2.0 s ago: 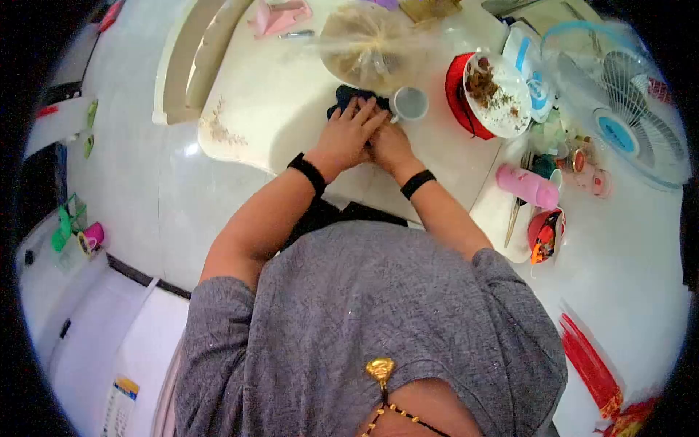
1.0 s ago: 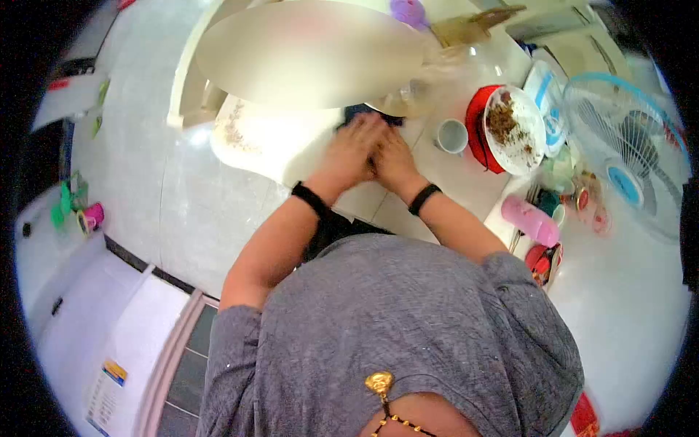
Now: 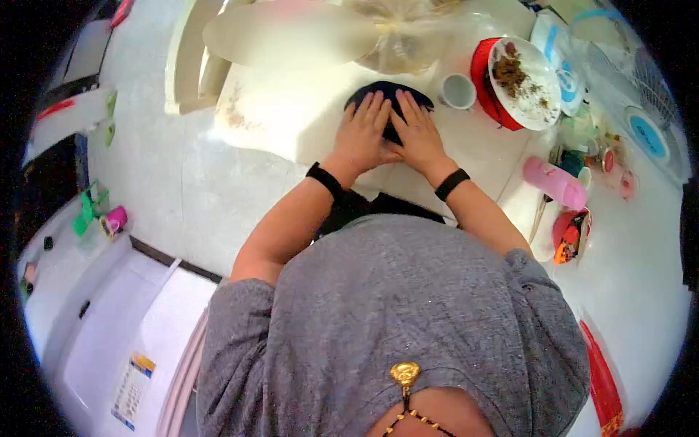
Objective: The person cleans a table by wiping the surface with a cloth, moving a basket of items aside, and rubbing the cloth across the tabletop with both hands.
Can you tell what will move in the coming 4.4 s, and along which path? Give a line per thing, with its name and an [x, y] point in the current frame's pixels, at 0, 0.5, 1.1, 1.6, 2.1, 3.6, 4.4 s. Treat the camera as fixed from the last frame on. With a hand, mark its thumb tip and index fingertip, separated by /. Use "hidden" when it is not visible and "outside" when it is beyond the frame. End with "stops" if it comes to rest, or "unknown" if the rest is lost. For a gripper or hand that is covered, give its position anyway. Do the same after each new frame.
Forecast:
dark blue cloth: [388, 104] [345, 134] [283, 93] [337, 148] [249, 106] [256, 89] [387, 146]
left hand: [398, 155]/[387, 100] [356, 169]/[339, 131] [312, 111]/[281, 75] [355, 194]/[332, 151] [277, 136]/[241, 104] [283, 112]/[250, 86] [382, 200]/[387, 154]
right hand: [391, 142]/[388, 105] [358, 163]/[343, 135] [301, 100]/[288, 80] [354, 180]/[338, 151] [265, 125]/[244, 108] [274, 105]/[256, 89] [404, 180]/[390, 153]

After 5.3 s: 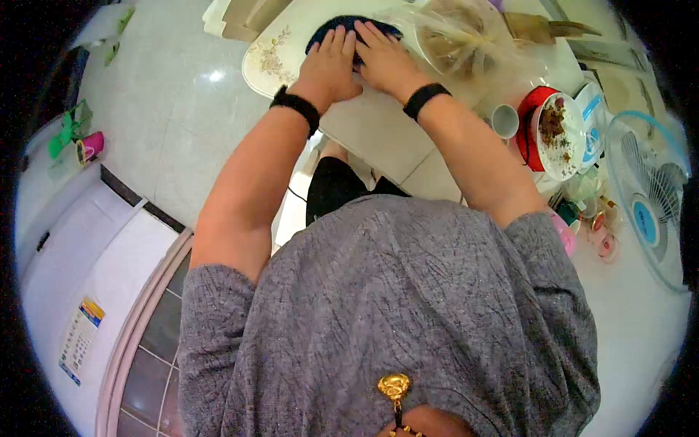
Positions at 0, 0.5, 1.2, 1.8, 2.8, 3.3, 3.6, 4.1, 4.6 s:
dark blue cloth: [352, 36] [413, 157] [340, 73] [311, 19] [425, 175] [375, 111] [420, 144] [499, 223] [464, 225]
left hand: [355, 81]/[349, 31] [397, 204]/[413, 160] [337, 121]/[340, 68] [312, 53]/[310, 11] [400, 215]/[424, 181] [361, 154]/[374, 109] [397, 184]/[422, 145] [473, 243]/[501, 225] [440, 255]/[466, 231]
right hand: [360, 61]/[352, 35] [423, 188]/[413, 164] [346, 109]/[341, 71] [315, 50]/[313, 16] [429, 207]/[422, 184] [377, 150]/[373, 118] [414, 179]/[418, 152] [484, 240]/[497, 224] [457, 248]/[461, 228]

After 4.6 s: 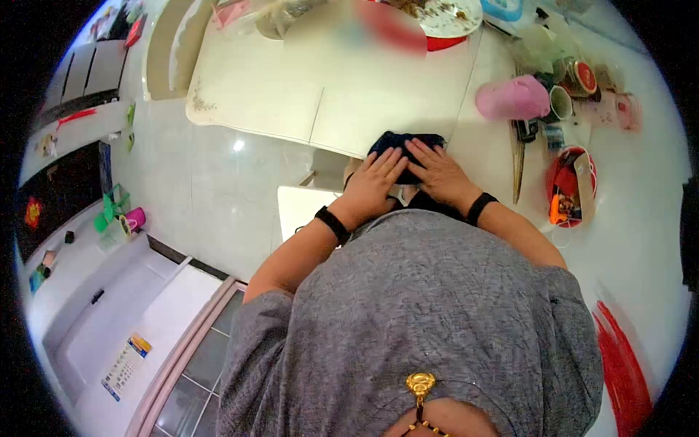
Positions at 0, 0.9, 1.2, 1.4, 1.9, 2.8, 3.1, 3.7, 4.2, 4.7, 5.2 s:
dark blue cloth: [405, 154] [283, 63] [370, 94] [394, 106] [362, 64] [354, 70] [363, 116] [262, 90] [204, 79] [230, 107] [236, 113]
left hand: [393, 200]/[404, 157] [293, 95]/[279, 57] [372, 137]/[367, 89] [392, 150]/[392, 101] [362, 100]/[359, 57] [355, 107]/[350, 66] [367, 159]/[357, 114] [279, 116]/[254, 86] unknown
right hand: [418, 187]/[404, 160] [291, 83]/[282, 61] [382, 123]/[369, 93] [405, 135]/[394, 103] [369, 91]/[361, 61] [360, 98]/[352, 69] [379, 145]/[362, 118] [277, 105]/[261, 90] [215, 88]/[204, 78] [243, 117]/[226, 107] [252, 124]/[234, 112]

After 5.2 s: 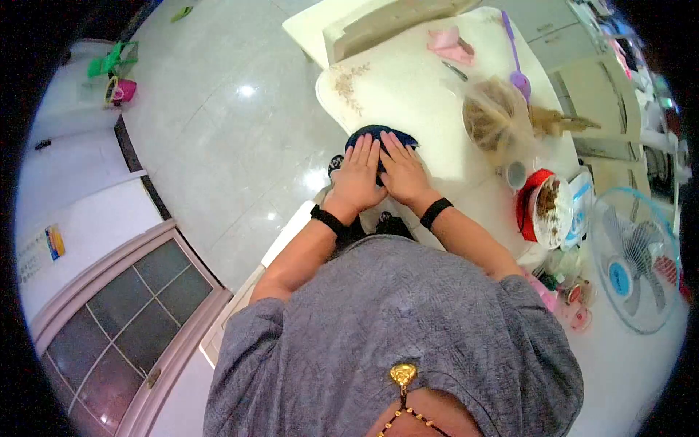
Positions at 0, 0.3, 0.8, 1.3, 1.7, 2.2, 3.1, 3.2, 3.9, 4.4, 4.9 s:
dark blue cloth: [380, 147] [350, 103] [348, 78] [355, 96] [411, 195] [416, 211] [362, 128] [365, 129] [418, 215] [386, 163] [343, 101]
left hand: [382, 183]/[375, 140] [351, 137]/[346, 97] [343, 104]/[348, 68] [361, 131]/[354, 89] [404, 232]/[411, 198] [400, 216]/[391, 216] [351, 135]/[348, 141] [351, 137]/[348, 143] [405, 219]/[398, 220] [372, 170]/[369, 175] [334, 109]/[330, 116]
right hand: [385, 172]/[379, 144] [356, 128]/[348, 102] [347, 98]/[347, 74] [362, 122]/[357, 96] [417, 223]/[408, 198] [415, 231]/[414, 217] [364, 142]/[362, 130] [364, 142]/[362, 129] [421, 230]/[418, 219] [387, 177]/[384, 166] [344, 113]/[342, 100]

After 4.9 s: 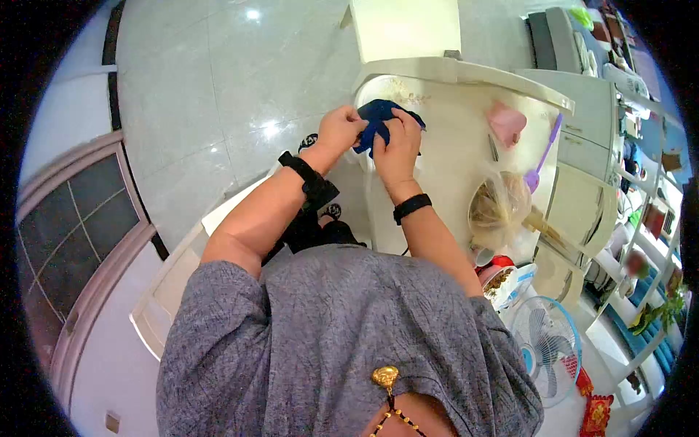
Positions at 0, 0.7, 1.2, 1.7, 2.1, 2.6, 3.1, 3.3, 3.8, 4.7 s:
dark blue cloth: [382, 122] [391, 91] [381, 144] [389, 257] [387, 224] [389, 272] [393, 321] [392, 319] [392, 290] [393, 293]
left hand: [366, 122]/[359, 127] [389, 76]/[383, 76] [366, 135]/[359, 138] [376, 247]/[369, 249] [372, 213]/[363, 215] [377, 265]/[370, 265] [383, 316]/[377, 317] [383, 315]/[378, 315] [382, 285]/[376, 286] [383, 290]/[377, 290]
right hand: [378, 137]/[384, 124] [385, 99]/[397, 93] [376, 159]/[381, 147] [385, 271]/[390, 264] [385, 236]/[390, 228] [385, 283]/[390, 280] [389, 330]/[393, 328] [389, 326]/[393, 325] [389, 297]/[393, 295] [390, 298]/[393, 295]

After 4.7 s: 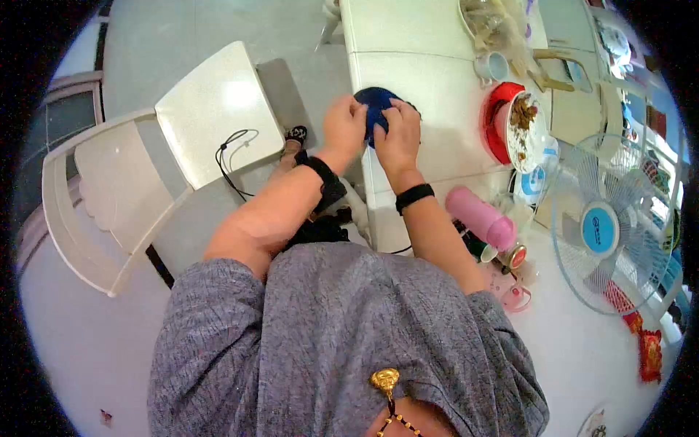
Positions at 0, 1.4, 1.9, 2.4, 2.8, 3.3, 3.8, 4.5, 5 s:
dark blue cloth: [381, 111] [376, 102] [385, 233] [379, 210] [371, 142] [362, 57] [388, 56] [410, 43] [405, 54]
left hand: [366, 105]/[357, 109] [366, 95]/[353, 99] [371, 227]/[363, 223] [368, 206]/[362, 207] [362, 140]/[354, 144] [355, 57]/[347, 62] [375, 52]/[370, 54] [396, 69]/[401, 59] [388, 83]/[391, 74]
right hand: [378, 126]/[383, 114] [374, 113]/[381, 100] [378, 249]/[384, 240] [376, 221]/[382, 214] [372, 155]/[378, 144] [363, 68]/[366, 54] [391, 68]/[395, 56] [421, 52]/[429, 47] [399, 75]/[411, 55]

